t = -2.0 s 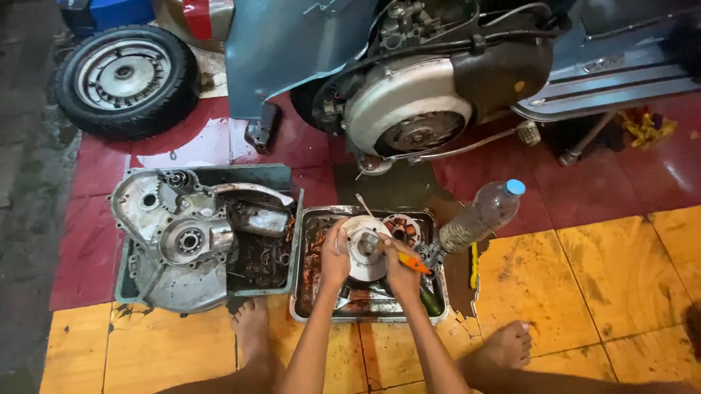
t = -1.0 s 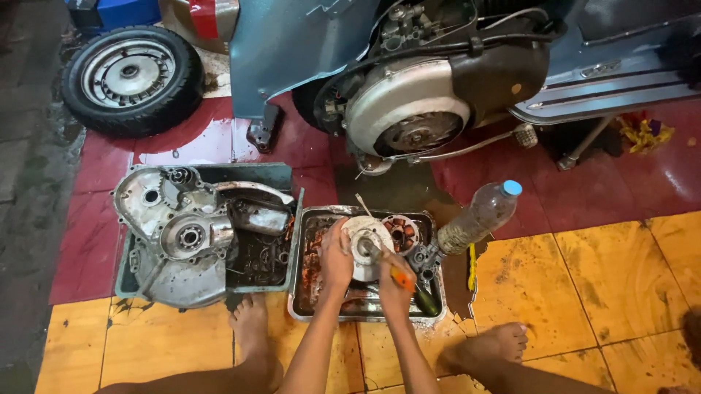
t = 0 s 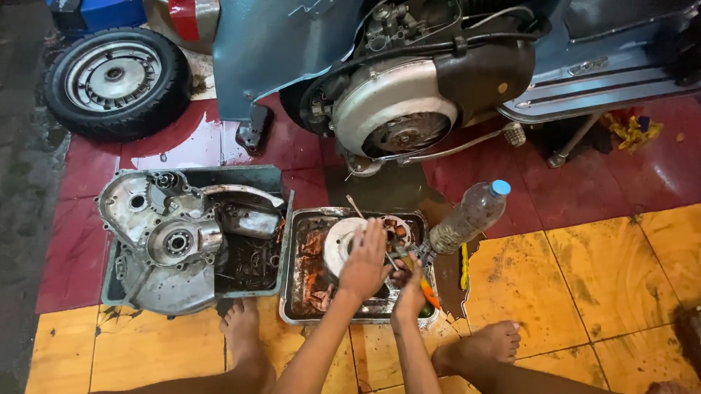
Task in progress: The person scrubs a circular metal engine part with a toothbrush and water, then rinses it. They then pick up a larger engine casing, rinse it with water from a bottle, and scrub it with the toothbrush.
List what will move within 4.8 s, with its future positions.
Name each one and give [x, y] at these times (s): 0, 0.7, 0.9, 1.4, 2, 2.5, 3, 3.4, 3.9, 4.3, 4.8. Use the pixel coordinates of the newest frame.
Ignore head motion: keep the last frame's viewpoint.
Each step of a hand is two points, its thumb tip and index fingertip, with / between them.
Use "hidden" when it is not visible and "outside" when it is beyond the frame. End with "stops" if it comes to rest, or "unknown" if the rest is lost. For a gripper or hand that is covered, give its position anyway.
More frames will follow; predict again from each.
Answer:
round silver metal flywheel: [348, 247] [356, 247] [355, 248] [354, 250] [352, 249] [356, 247] [363, 245] [352, 247] [351, 246] [362, 247] [360, 250]
orange-handled brush: [418, 278] [389, 255] [387, 260] [384, 256] [375, 267] [385, 293] [415, 291] [429, 292] [440, 293] [403, 276] [395, 263]
left hand: [395, 268]/[386, 227] [334, 235]/[334, 222] [329, 236]/[336, 222] [325, 238]/[338, 224] [319, 231]/[333, 221] [324, 230]/[335, 223] [370, 235]/[344, 209] [379, 272]/[378, 240] [384, 270]/[385, 223] [348, 231]/[349, 215] [340, 230]/[342, 218]
right hand: [418, 264]/[411, 253] [377, 244]/[379, 228] [365, 250]/[362, 243] [356, 244]/[349, 247] [354, 254]/[346, 251] [367, 277]/[359, 266] [415, 282]/[405, 268] [432, 285]/[420, 269] [440, 279]/[433, 264] [388, 261]/[386, 252] [370, 252]/[366, 246]

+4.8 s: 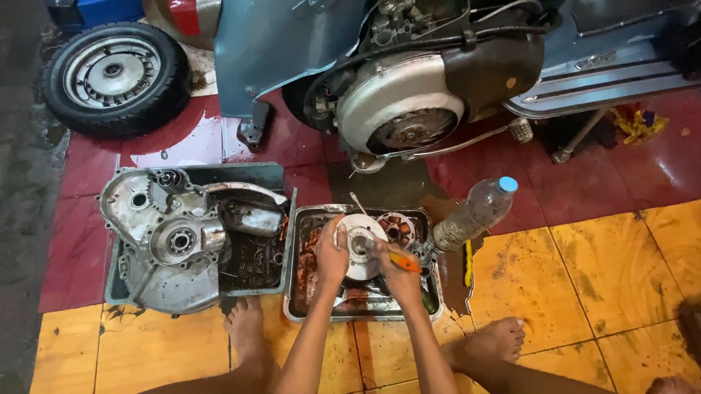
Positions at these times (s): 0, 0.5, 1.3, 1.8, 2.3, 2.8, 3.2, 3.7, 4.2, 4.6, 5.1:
orange-handled brush: [395, 258] [390, 256] [411, 263] [392, 312] [378, 305] [366, 298] stops
plastic bottle with blue cap: [474, 213] [474, 213] [474, 213] [474, 213] [474, 213] [474, 213] [468, 213] [483, 220] [468, 214] [479, 197] [471, 197]
left hand: [340, 225]/[342, 214] [340, 226]/[341, 215] [358, 238]/[338, 220] [377, 237]/[357, 208] [395, 270]/[394, 252] [341, 234]/[343, 216] [442, 226]/[424, 196] [499, 230]/[496, 187] [362, 233]/[358, 224] [382, 250]/[365, 221] [394, 269]/[367, 242]
right hand: [371, 247]/[367, 241] [365, 249]/[360, 246] [403, 256]/[393, 247] [385, 293]/[388, 277] [377, 290]/[378, 268] [391, 246]/[397, 227] [491, 224]/[455, 238] [479, 215]/[460, 212] [458, 212]/[466, 215] [434, 210]/[476, 203] [413, 214]/[466, 200]

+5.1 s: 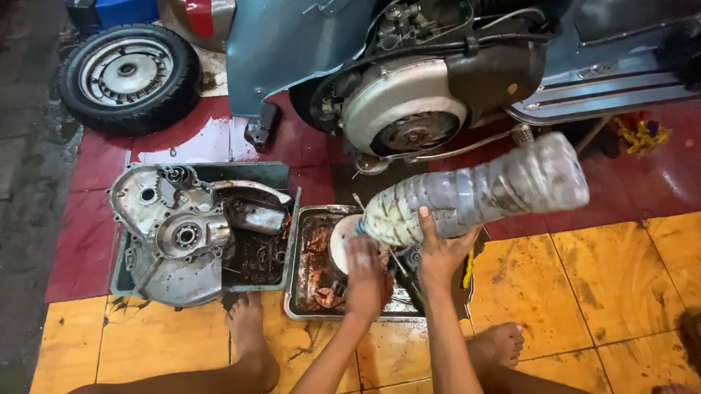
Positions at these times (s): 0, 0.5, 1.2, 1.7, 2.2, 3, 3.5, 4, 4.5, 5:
plastic bottle with blue cap: [471, 197] [464, 198] [455, 246] [444, 234] [486, 213] [492, 214] [483, 208] [472, 217] stops
left hand: [395, 269]/[369, 242] [356, 241]/[327, 218] [415, 276]/[398, 247] [468, 258]/[434, 202] [511, 233]/[487, 184] [509, 228]/[477, 194] [496, 225]/[461, 194] [401, 233]/[394, 213] [349, 226]/[349, 212] [342, 225]/[348, 212]
right hand: [415, 213]/[467, 201] [430, 227]/[468, 214] [458, 241]/[455, 243] [465, 229]/[451, 228] [500, 226]/[489, 225] [518, 233]/[511, 228] [501, 232]/[500, 223] [410, 251]/[424, 242] [360, 233]/[374, 226] [386, 318]/[362, 298]

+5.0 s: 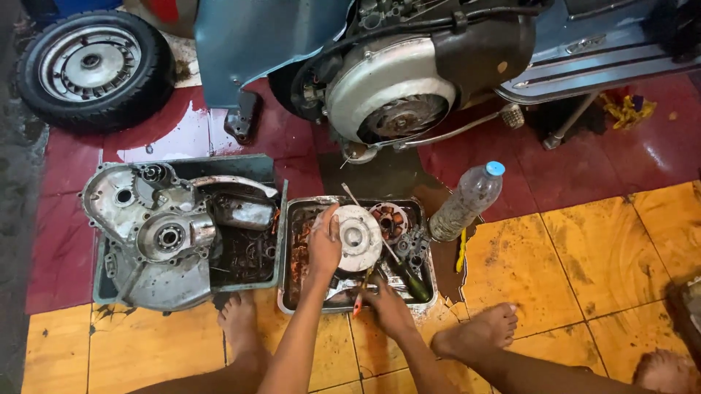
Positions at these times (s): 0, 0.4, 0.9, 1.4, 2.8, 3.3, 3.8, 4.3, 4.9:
orange-handled brush: [363, 290] [380, 286] [394, 239] [388, 244] [400, 247] [385, 242] [388, 240] [394, 249] [367, 250]
left hand: [333, 219]/[338, 205] [337, 219]/[336, 206] [344, 223]/[339, 208] [327, 222]/[336, 209] [334, 218]/[332, 204] [323, 224]/[334, 214] stops
right hand: [382, 309]/[357, 290] [373, 276]/[377, 266] [377, 228]/[377, 224] [373, 241]/[374, 231] [382, 237]/[388, 228] [358, 231]/[361, 224] [364, 229]/[365, 221] [382, 239]/[381, 229] [350, 249]/[348, 239]

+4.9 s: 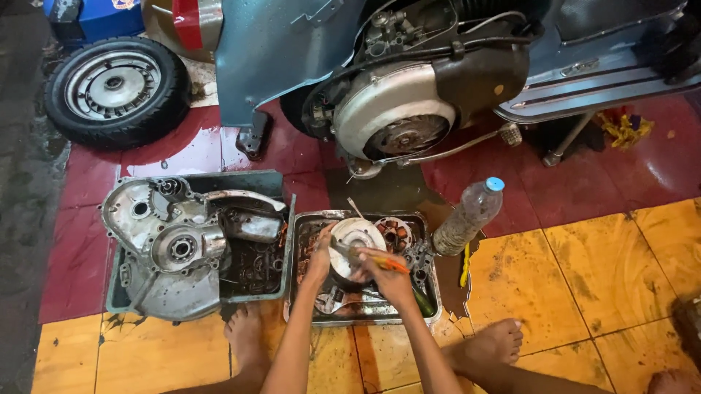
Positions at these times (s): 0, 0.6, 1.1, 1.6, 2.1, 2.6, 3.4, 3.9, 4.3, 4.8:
orange-handled brush: [375, 259] [396, 262] [410, 269] [413, 267] [394, 261] [389, 260] [380, 263] [377, 260] [381, 264] [391, 258]
left hand: [327, 234]/[335, 222] [329, 231]/[339, 223] [335, 237]/[337, 226] [331, 232]/[339, 224] [332, 231]/[344, 223] [328, 230]/[339, 222] [325, 234]/[335, 221] [324, 235]/[335, 222] [326, 234]/[334, 222] [346, 237]/[342, 219]
right hand: [358, 259]/[356, 249] [380, 262]/[376, 253] [403, 271]/[400, 263] [400, 266]/[399, 256] [379, 265]/[374, 255] [371, 262]/[372, 253] [360, 257]/[358, 248] [352, 251]/[350, 243] [372, 268]/[370, 258] [372, 251]/[373, 241]

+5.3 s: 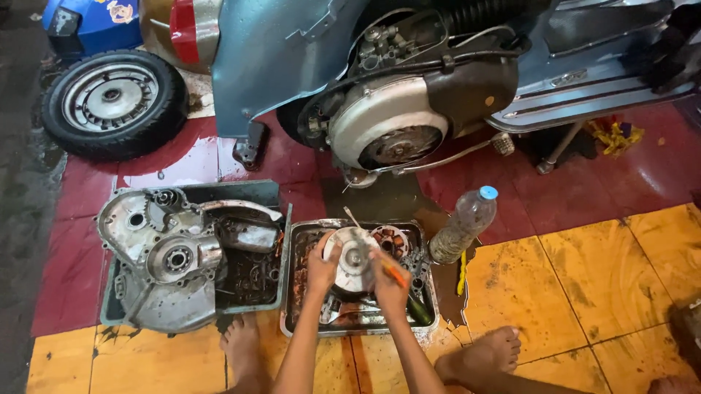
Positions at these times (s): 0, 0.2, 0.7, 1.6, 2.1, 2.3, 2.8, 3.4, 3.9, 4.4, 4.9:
orange-handled brush: [388, 269] [386, 269] [387, 274] [390, 275] [376, 273] [382, 280] [421, 282] [421, 281] [388, 281] [386, 273] [382, 267]
left hand: [343, 246]/[338, 233] [340, 239]/[338, 236] [321, 235]/[336, 232] [321, 238]/[337, 231] [326, 232]/[330, 239] [325, 234]/[331, 238] [328, 235]/[332, 234] [393, 270]/[362, 231] [336, 285]/[374, 261] [347, 287]/[360, 262] [341, 270]/[343, 251]
right hand: [369, 259]/[370, 250] [366, 262]/[367, 252] [368, 260]/[363, 254] [373, 265]/[372, 258] [362, 276]/[359, 267] [364, 281]/[361, 271] [410, 282]/[409, 274] [426, 268]/[411, 261] [376, 278]/[386, 252] [370, 265]/[371, 264] [369, 255]/[374, 249]

